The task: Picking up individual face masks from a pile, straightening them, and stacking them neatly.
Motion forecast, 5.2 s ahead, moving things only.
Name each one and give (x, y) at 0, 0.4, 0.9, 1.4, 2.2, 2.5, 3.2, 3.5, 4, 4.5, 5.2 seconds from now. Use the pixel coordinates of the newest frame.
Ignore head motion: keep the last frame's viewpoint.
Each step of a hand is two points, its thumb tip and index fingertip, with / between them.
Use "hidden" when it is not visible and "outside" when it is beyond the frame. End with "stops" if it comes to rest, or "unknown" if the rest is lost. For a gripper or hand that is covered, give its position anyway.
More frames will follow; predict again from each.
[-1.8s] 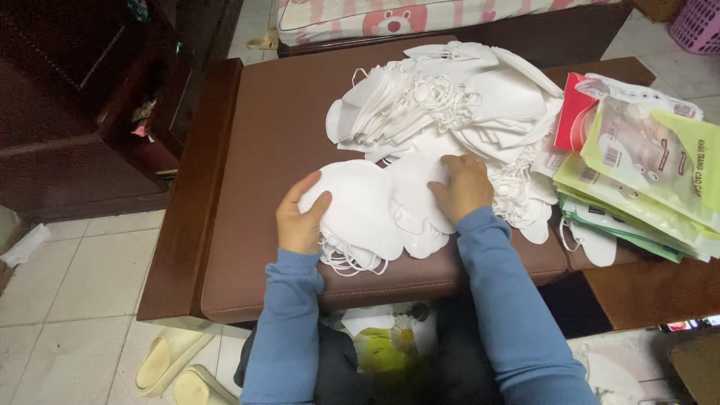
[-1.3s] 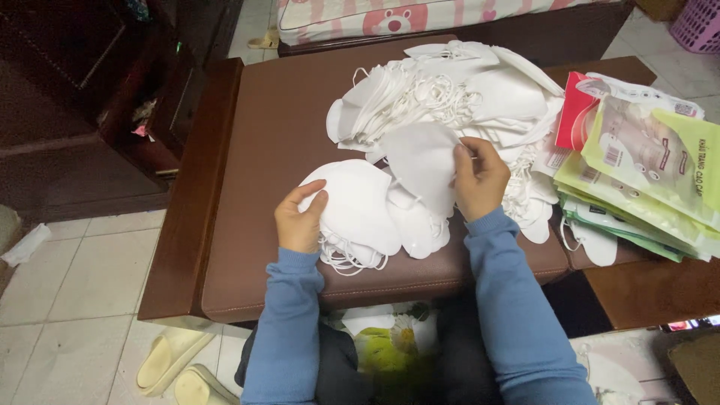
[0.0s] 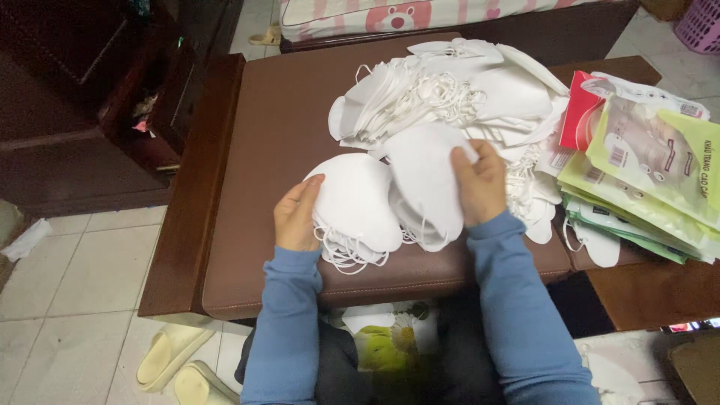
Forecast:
stack of white face masks: (352, 211) (362, 222) (278, 188) (280, 188) (339, 208) (349, 212) (345, 217) (350, 223) (337, 216) (340, 227) (344, 211)
white face mask: (428, 174) (372, 204) (278, 180) (280, 180) hidden hidden hidden hidden hidden hidden hidden
white face mask: hidden hidden (350, 215) (352, 202) (341, 198) (354, 203) hidden hidden hidden hidden hidden
white face mask: hidden hidden (417, 194) (417, 194) (417, 194) (417, 194) (399, 172) (357, 213) (340, 209) hidden hidden
white face mask: hidden hidden hidden hidden hidden hidden hidden hidden (405, 194) (372, 194) (348, 201)
left hand: (319, 181)/(320, 175) (342, 192)/(334, 182) (242, 179)/(239, 169) (244, 186)/(235, 177) (307, 191)/(302, 176) (336, 200)/(324, 177) (332, 185)/(332, 184) (336, 192)/(332, 193) (320, 191)/(312, 189) (329, 182)/(338, 177) (323, 193)/(328, 178)
right hand: (456, 148)/(460, 146) (399, 176)/(401, 172) (328, 270)/(329, 217) (370, 216)/(348, 193) (449, 174)/(448, 165) (433, 190)/(448, 159) (433, 163)/(437, 156) (384, 187)/(385, 180) (435, 180)/(441, 169) (411, 169)/(415, 162) (430, 186)/(435, 177)

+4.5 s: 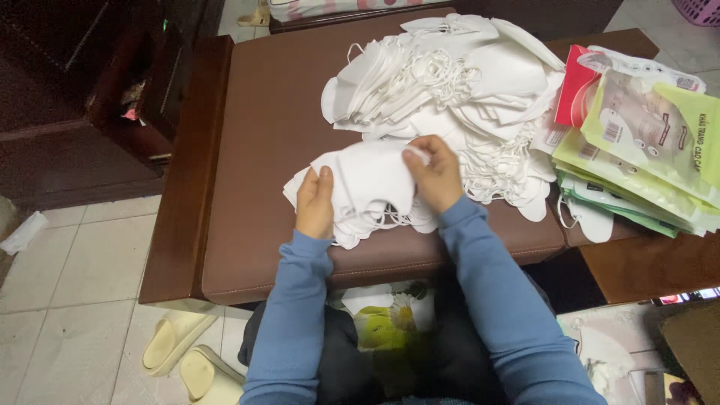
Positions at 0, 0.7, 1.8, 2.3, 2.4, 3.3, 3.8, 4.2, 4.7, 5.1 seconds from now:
stack of white face masks: (338, 211) (340, 195) (342, 191) (338, 190) (336, 189) (340, 188) (334, 187) (341, 199) (335, 183) (336, 186)
white face mask: (369, 177) (344, 185) hidden hidden hidden hidden hidden hidden hidden hidden
white face mask: hidden (404, 179) (343, 181) (339, 178) (337, 177) hidden hidden hidden hidden hidden
white face mask: hidden hidden (404, 175) (404, 158) (409, 140) (343, 176) (336, 175) hidden hidden hidden
white face mask: hidden hidden hidden hidden hidden (402, 177) (415, 133) (362, 183) (337, 170) (335, 172)
white face mask: hidden hidden hidden hidden hidden hidden hidden hidden (406, 179) (410, 145)
left hand: (324, 166)/(333, 161) (319, 177)/(323, 161) (323, 175)/(287, 142) (315, 174)/(312, 161) (313, 173)/(310, 161) (328, 176)/(319, 158) (318, 175)/(314, 160) (347, 177)/(338, 169) (313, 170)/(303, 157) (314, 165)/(312, 158)
right hand: (408, 150)/(412, 143) (428, 168)/(433, 158) (423, 160)/(430, 145) (430, 147)/(434, 138) (439, 137)/(446, 128) (413, 170)/(431, 143) (450, 130)/(451, 127) (389, 162)/(390, 154) (428, 175)/(438, 152) (427, 146)/(436, 139)

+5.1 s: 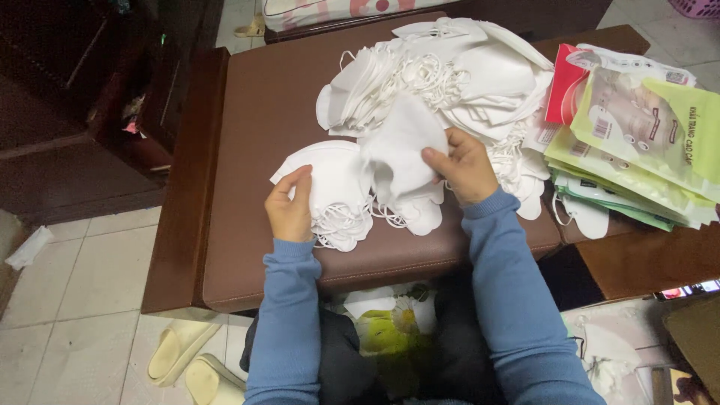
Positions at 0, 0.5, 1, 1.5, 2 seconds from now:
stack of white face masks: (331, 194) (341, 206) (334, 194) (342, 208) (330, 191)
white face mask: (403, 151) (359, 191) (336, 182) hidden hidden
white face mask: hidden (411, 196) (411, 196) (364, 187) (331, 177)
left hand: (308, 174)/(306, 166) (339, 184)/(330, 174) (313, 179)/(307, 167) (332, 178)/(328, 172) (300, 177)/(278, 156)
right hand: (420, 151)/(428, 143) (404, 162)/(407, 150) (427, 168)/(431, 163) (391, 164)/(391, 158) (418, 177)/(429, 156)

